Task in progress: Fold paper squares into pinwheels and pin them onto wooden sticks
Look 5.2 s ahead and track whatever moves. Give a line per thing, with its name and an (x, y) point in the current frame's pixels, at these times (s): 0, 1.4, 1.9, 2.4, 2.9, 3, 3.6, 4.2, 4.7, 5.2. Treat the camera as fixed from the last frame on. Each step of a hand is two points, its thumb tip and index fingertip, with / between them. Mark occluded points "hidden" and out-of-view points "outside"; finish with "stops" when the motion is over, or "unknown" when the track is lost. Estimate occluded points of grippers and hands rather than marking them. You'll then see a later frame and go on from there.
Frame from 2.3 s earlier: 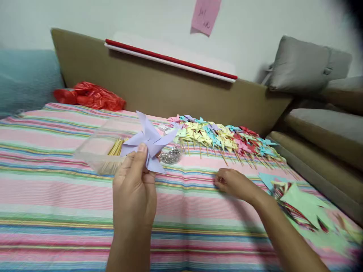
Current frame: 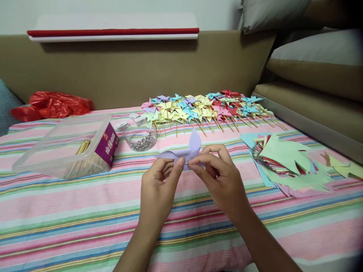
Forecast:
purple paper pinwheel: (187, 156) (192, 159) (193, 162) (193, 163) (194, 165) (194, 165) (192, 169) (191, 158) (191, 160) (179, 170)
left hand: (187, 161)/(185, 166) (190, 166)/(189, 167) (190, 167)/(189, 167) (187, 168)/(192, 163) (186, 168)/(192, 164) (185, 169)/(192, 164) (183, 171)/(189, 165) (181, 169)/(183, 157) (178, 165)/(184, 162) (169, 179)/(174, 172)
right hand: (193, 164)/(190, 164) (196, 162)/(203, 150) (195, 163)/(192, 158) (194, 164)/(196, 162) (194, 163)/(197, 163) (196, 163)/(198, 163) (197, 167)/(195, 166) (192, 161)/(191, 156) (184, 171)/(187, 164) (175, 183)/(175, 172)

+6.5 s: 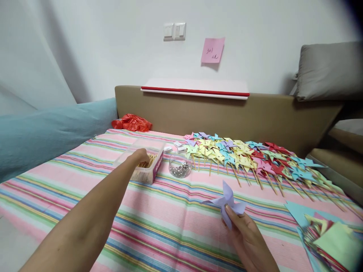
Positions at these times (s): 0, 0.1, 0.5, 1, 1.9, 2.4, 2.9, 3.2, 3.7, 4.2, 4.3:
purple paper pinwheel: (226, 203) (227, 203) (231, 205) (286, 243) outside (287, 252) (292, 263) (293, 263) (291, 262) (284, 252) (273, 215)
wooden stick: hidden hidden (175, 155) (245, 212) (278, 246) (266, 232) (273, 241) (275, 241) (278, 244) (283, 241) (244, 230)
left hand: (154, 155)/(152, 152) (153, 152)/(151, 149) (178, 162)/(178, 155) (243, 220)/(245, 216) (256, 243)/(269, 244) (246, 234)/(258, 232) (247, 242)/(263, 242) (248, 243)/(264, 244) (249, 245)/(264, 250) (245, 240)/(258, 249) (246, 231)/(251, 230)
right hand: (226, 210)/(221, 204) (227, 208)/(221, 204) (233, 208)/(227, 206) (289, 240)/(278, 236) (305, 254)/(302, 259) (294, 247)/(287, 245) (302, 255)/(298, 253) (301, 253)/(299, 252) (298, 250)/(299, 252) (293, 244)/(290, 242) (271, 219)/(266, 215)

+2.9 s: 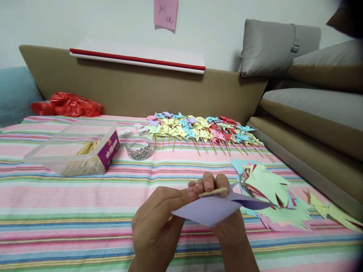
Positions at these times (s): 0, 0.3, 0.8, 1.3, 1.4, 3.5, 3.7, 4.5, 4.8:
purple paper pinwheel: (218, 207) (219, 207) (218, 207) (214, 201) (210, 172) hidden hidden hidden hidden
wooden stick: (206, 194) (207, 194) (210, 195) (214, 192) (186, 194) hidden hidden hidden hidden
left hand: (188, 204)/(197, 199) (189, 204)/(198, 200) (190, 206)/(198, 206) (188, 202)/(196, 206) (190, 194)/(193, 192) unknown
right hand: (224, 197)/(223, 198) (223, 196)/(223, 196) (222, 194)/(224, 197) (219, 191)/(219, 191) (208, 176)/(205, 174) (247, 138)/(250, 136) (246, 138)/(251, 137) (261, 192)/(259, 177) (263, 191)/(256, 182)

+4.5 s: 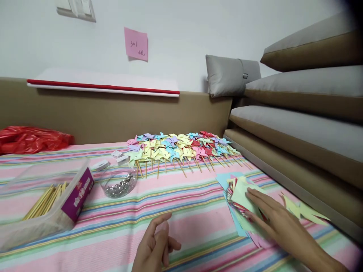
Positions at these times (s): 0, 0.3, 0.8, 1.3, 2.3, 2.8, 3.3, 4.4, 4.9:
light green paper square: (248, 196) (248, 196) (248, 193) (251, 197) (156, 234) (137, 236) (129, 239) (133, 240) (148, 259)
right hand: (249, 210)/(245, 193) (251, 208)/(243, 199) (251, 202)/(246, 201) (265, 194)/(258, 190) (165, 222)/(162, 226) (150, 235)/(151, 216) (151, 260)/(144, 240) (144, 252)/(153, 250) (150, 258)/(146, 248)

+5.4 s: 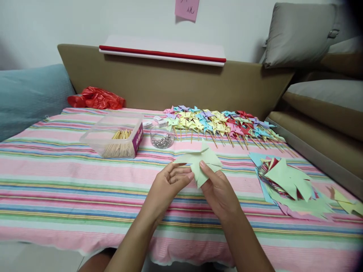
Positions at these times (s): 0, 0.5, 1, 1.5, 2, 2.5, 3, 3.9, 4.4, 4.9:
light green paper square: (199, 162) (194, 162) (180, 160) (185, 159) (189, 160) (193, 166) (195, 178) (187, 162) (179, 159) (187, 162)
left hand: (194, 174)/(187, 163) (194, 165)/(195, 170) (180, 161)/(181, 161) (187, 163)/(187, 164) (193, 167)/(192, 170) (191, 167)/(191, 170) (194, 177)/(192, 183) (186, 162)/(185, 168) (178, 161)/(178, 168) (188, 166)/(184, 177)
right hand: (199, 163)/(197, 154) (194, 165)/(193, 154) (192, 178)/(187, 166) (193, 170)/(192, 171) (194, 169)/(196, 172) (212, 159)/(202, 158) (193, 176)/(191, 179) (199, 165)/(199, 156) (185, 175)/(184, 177) (192, 168)/(192, 172)

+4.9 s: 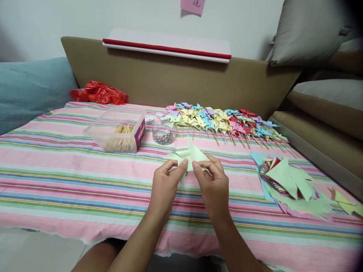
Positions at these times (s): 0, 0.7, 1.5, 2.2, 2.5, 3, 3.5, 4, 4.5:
light green paper square: (189, 157) (192, 157) (194, 172) (197, 158) (195, 159) (191, 161) (178, 158) (186, 159) (187, 158)
left hand: (190, 160)/(186, 172) (192, 162)/(185, 175) (192, 169)/(182, 181) (194, 164)/(197, 164) (194, 165)/(194, 163) (191, 161)/(189, 167) (179, 156)/(176, 165) (187, 160)/(186, 168) (188, 161)/(185, 170)
right hand: (194, 163)/(194, 167) (193, 164)/(195, 167) (193, 171)/(190, 169) (199, 160)/(197, 160) (197, 162)/(197, 163) (193, 162)/(190, 160) (185, 173)/(183, 172) (194, 165)/(194, 167) (192, 166)/(193, 169)

